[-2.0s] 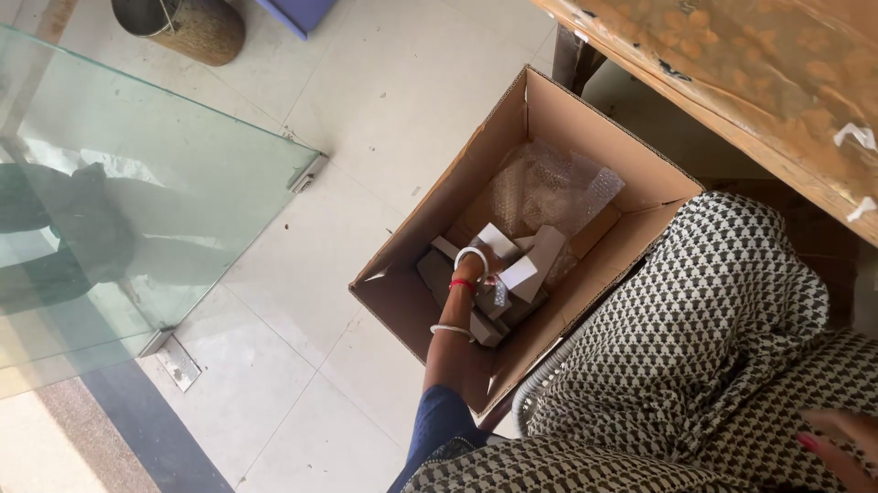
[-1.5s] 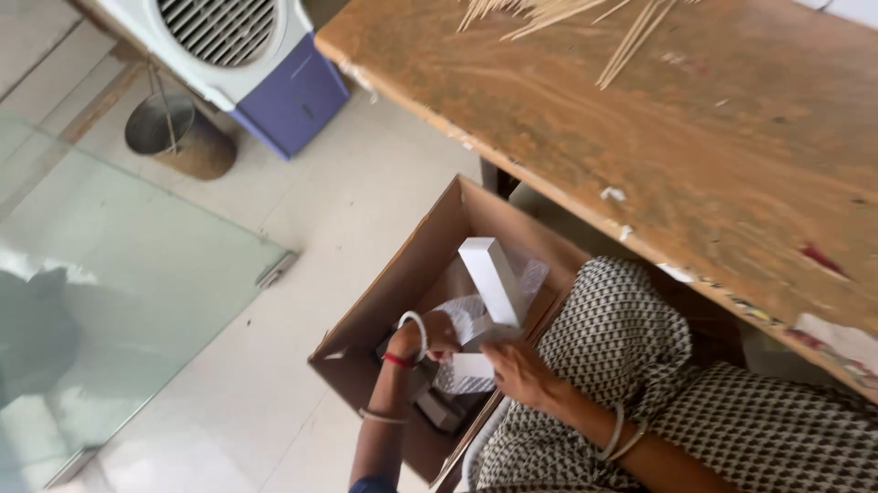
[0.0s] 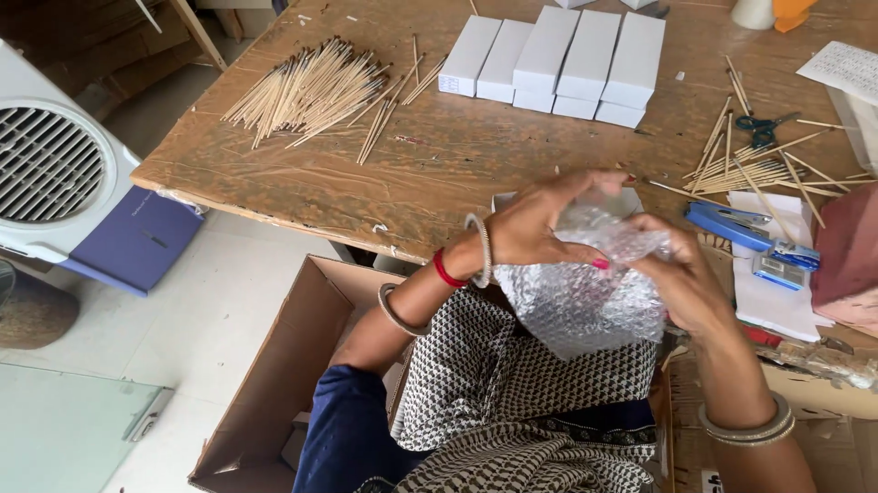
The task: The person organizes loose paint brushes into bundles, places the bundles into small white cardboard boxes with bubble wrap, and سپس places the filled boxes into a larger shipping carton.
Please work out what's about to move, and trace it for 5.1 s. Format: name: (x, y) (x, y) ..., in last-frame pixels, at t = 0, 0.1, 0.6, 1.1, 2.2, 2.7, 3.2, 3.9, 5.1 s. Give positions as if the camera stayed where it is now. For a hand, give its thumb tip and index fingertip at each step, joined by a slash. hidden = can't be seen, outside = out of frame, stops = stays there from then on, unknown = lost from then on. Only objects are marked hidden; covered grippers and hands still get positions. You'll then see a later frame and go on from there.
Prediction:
open white cardboard box: (510, 205) (510, 205) (510, 205) (582, 210) (575, 213) stops
bubble wrap sheet: (587, 290) (586, 273) (592, 234) (582, 262) (574, 213) (574, 213) (574, 213) (574, 213) hidden
white paper slip: (771, 294) (771, 294) (771, 294) (771, 294) (771, 294) (759, 285) (783, 276) (588, 182) (587, 220)
small blue staple box: (796, 255) (796, 255) (796, 255) (796, 255) (796, 255) (796, 255) (805, 232) (781, 246) hidden
blue stapler: (730, 226) (730, 226) (730, 226) (730, 226) (730, 226) (730, 226) (747, 208) (756, 239) (715, 227)
left hand: (604, 234)/(620, 183) (605, 227)/(617, 186) (533, 209)/(512, 182) (541, 219)/(547, 211) (622, 256)/(639, 240) (679, 279)/(690, 273) (765, 276)/(776, 258) (547, 181)/(547, 174) (544, 227)/(562, 217)
right hand: (627, 251)/(619, 236) (623, 249)/(620, 226) (645, 206)/(652, 192) (630, 223)/(612, 221) unknown

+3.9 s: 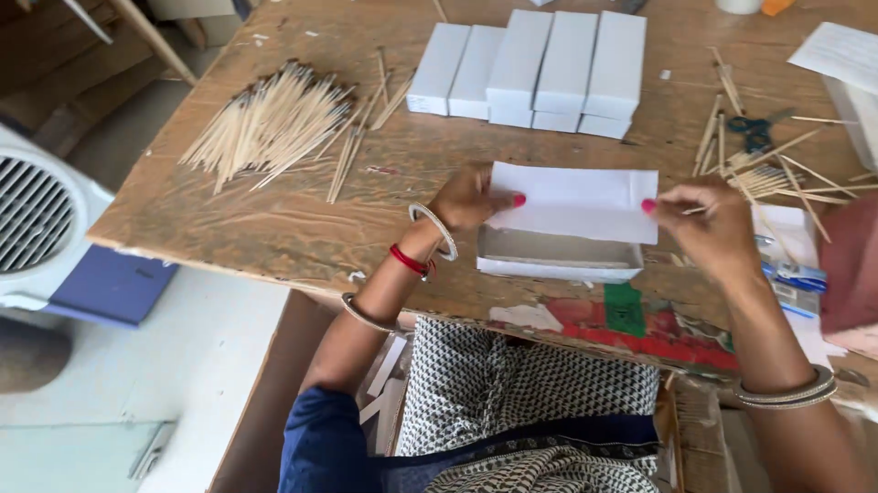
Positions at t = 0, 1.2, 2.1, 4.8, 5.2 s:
white paper slip: (573, 203) (578, 240) (575, 239) (585, 239) (585, 239)
small blue staple box: (801, 278) hidden (792, 275) (556, 239) (556, 239)
blue stapler: (771, 268) (723, 233) stops
large bundle of paint brushes: hidden hidden hidden outside (423, 158)
left hand: (525, 210)/(525, 199) (528, 254)/(546, 240) (530, 258)/(538, 240) (362, 36)/(344, 19) (451, 160)/(442, 135)
right hand: (661, 203)/(665, 201) (741, 267)/(747, 220) (808, 270)/(795, 250) unknown

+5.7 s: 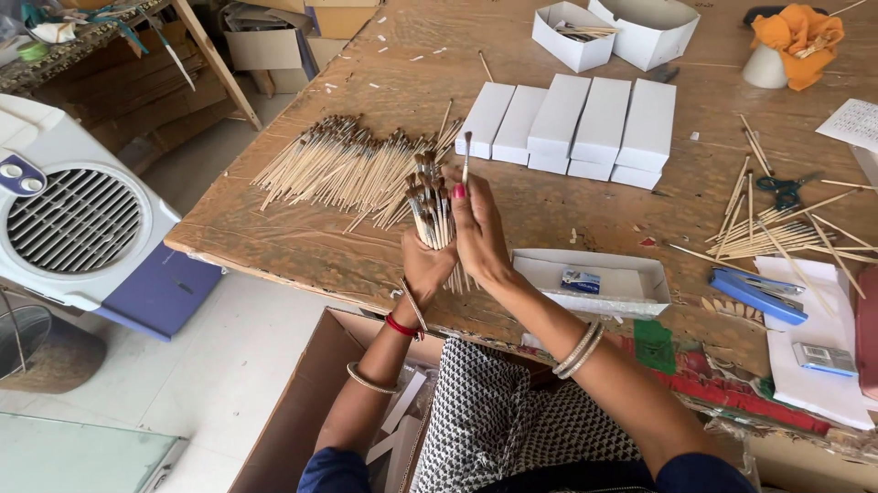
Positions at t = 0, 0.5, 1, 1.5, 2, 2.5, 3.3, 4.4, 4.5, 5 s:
large bundle of paint brushes: (436, 219) (430, 259) (542, 448) outside outside outside outside outside outside outside
left hand: (462, 233)/(460, 224) (453, 273)/(453, 270) outside (586, 465)/(615, 436) (513, 408)/(539, 413) (562, 488)/(581, 470) (552, 474)/(544, 471) (544, 449)/(531, 446) (557, 451)/(539, 441) (558, 492)/(549, 488)
right hand: (461, 190)/(446, 171) (409, 295)/(433, 234) (524, 478)/(510, 453) outside outside outside outside outside stops

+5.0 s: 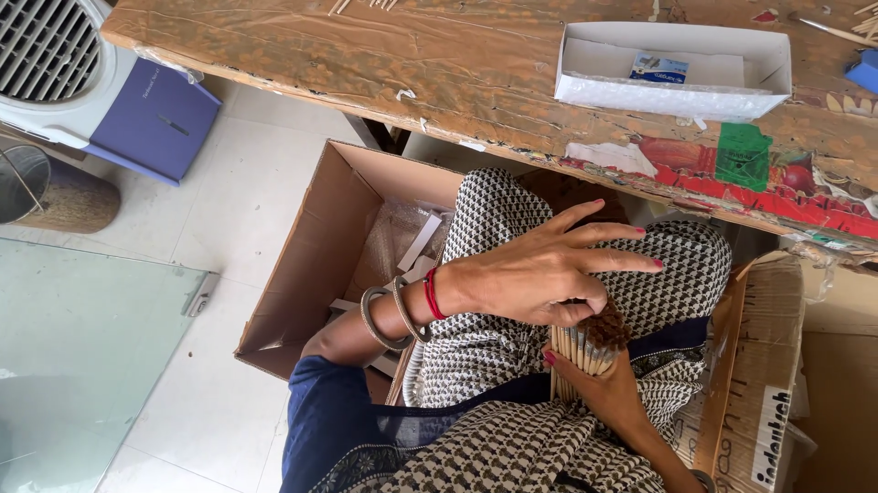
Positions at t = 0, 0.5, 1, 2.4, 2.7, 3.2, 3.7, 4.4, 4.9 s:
large bundle of paint brushes: (583, 346) (583, 347) (588, 338) (599, 317) (590, 322) (579, 337) (580, 337) (583, 334) (581, 326)
few loose paint brushes: hidden hidden hidden (513, 271) (495, 244) (580, 274) (586, 272) (580, 261) (574, 240)
left hand: (581, 317)/(572, 312) (568, 309)/(565, 299) (542, 312)/(580, 278) (518, 252)/(524, 265) (518, 255)/(529, 257) (579, 288)/(605, 271) (585, 284)/(591, 276) (579, 276)/(594, 260) (571, 239)/(606, 219)
right hand: (556, 359)/(562, 336) (551, 361)/(560, 341) (563, 360)/(571, 336) (562, 343)/(579, 337) (554, 353)/(565, 356) (546, 357)/(552, 345) stops

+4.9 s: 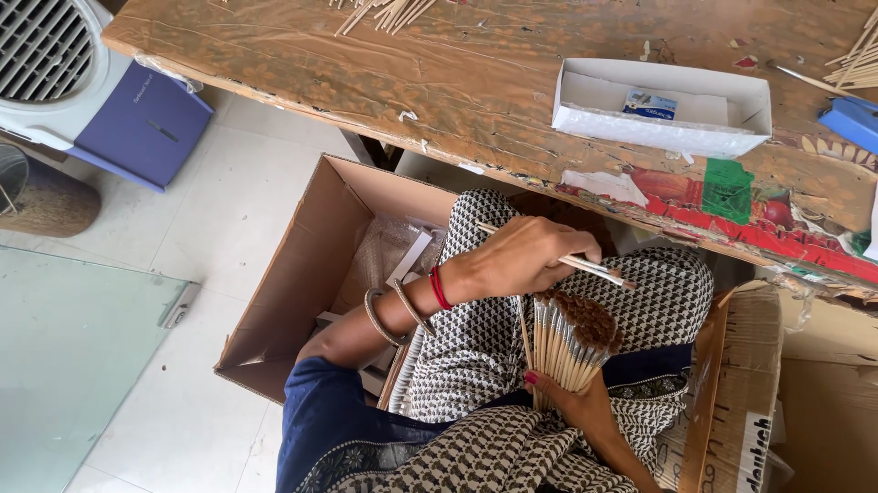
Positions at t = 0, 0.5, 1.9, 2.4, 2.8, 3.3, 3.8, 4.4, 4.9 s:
large bundle of paint brushes: (568, 345) (566, 354) hidden (594, 300) (590, 314) (591, 315) (593, 315) (599, 313) (603, 316)
few loose paint brushes: (567, 260) (573, 292) outside hidden hidden hidden hidden hidden hidden
small bunch of paint brushes: hidden hidden hidden (507, 203) (537, 278) (511, 291) (522, 290) (538, 280) (541, 270)
left hand: (564, 260)/(598, 241) (575, 306)/(575, 298) outside (505, 210)/(510, 229) (545, 283)/(549, 289) (519, 262)/(532, 284) (542, 268)/(555, 271) (554, 272)/(561, 279) (555, 276)/(557, 287)

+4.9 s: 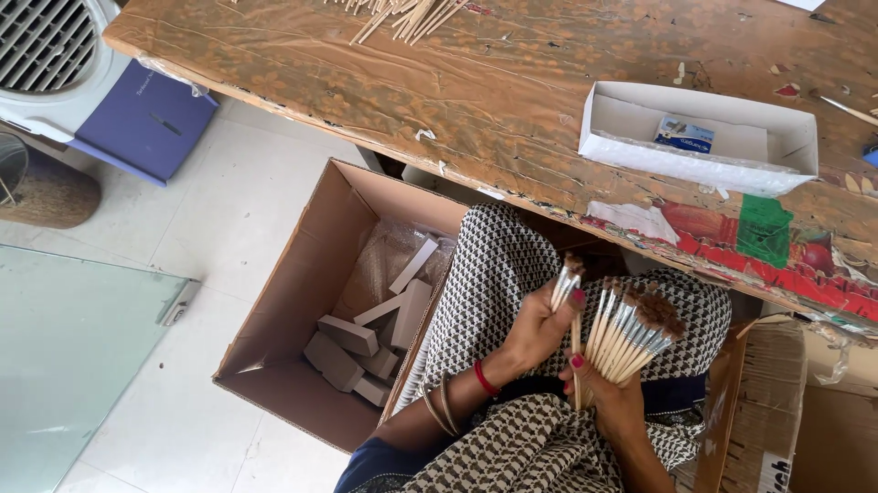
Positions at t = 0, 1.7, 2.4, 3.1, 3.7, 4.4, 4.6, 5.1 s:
large bundle of paint brushes: (626, 341) (643, 291) (625, 334) (635, 336) (633, 333) (646, 337) (639, 338) (649, 343)
small bunch of paint brushes: (565, 294) (557, 289) (540, 311) (564, 317) (563, 307) (573, 314) stops
left hand: (580, 302)/(581, 313) (591, 290)/(592, 284) (568, 283)/(558, 292) (595, 301)/(593, 297) (594, 292)/(590, 282) (608, 305)/(602, 295) (612, 313)/(607, 305) (617, 319)/(611, 293)
right hand: (578, 358)/(579, 348) (608, 324)/(599, 326) (587, 354)/(581, 346) (593, 355)/(596, 344) (596, 355)/(587, 347) (599, 355)/(596, 347) stops

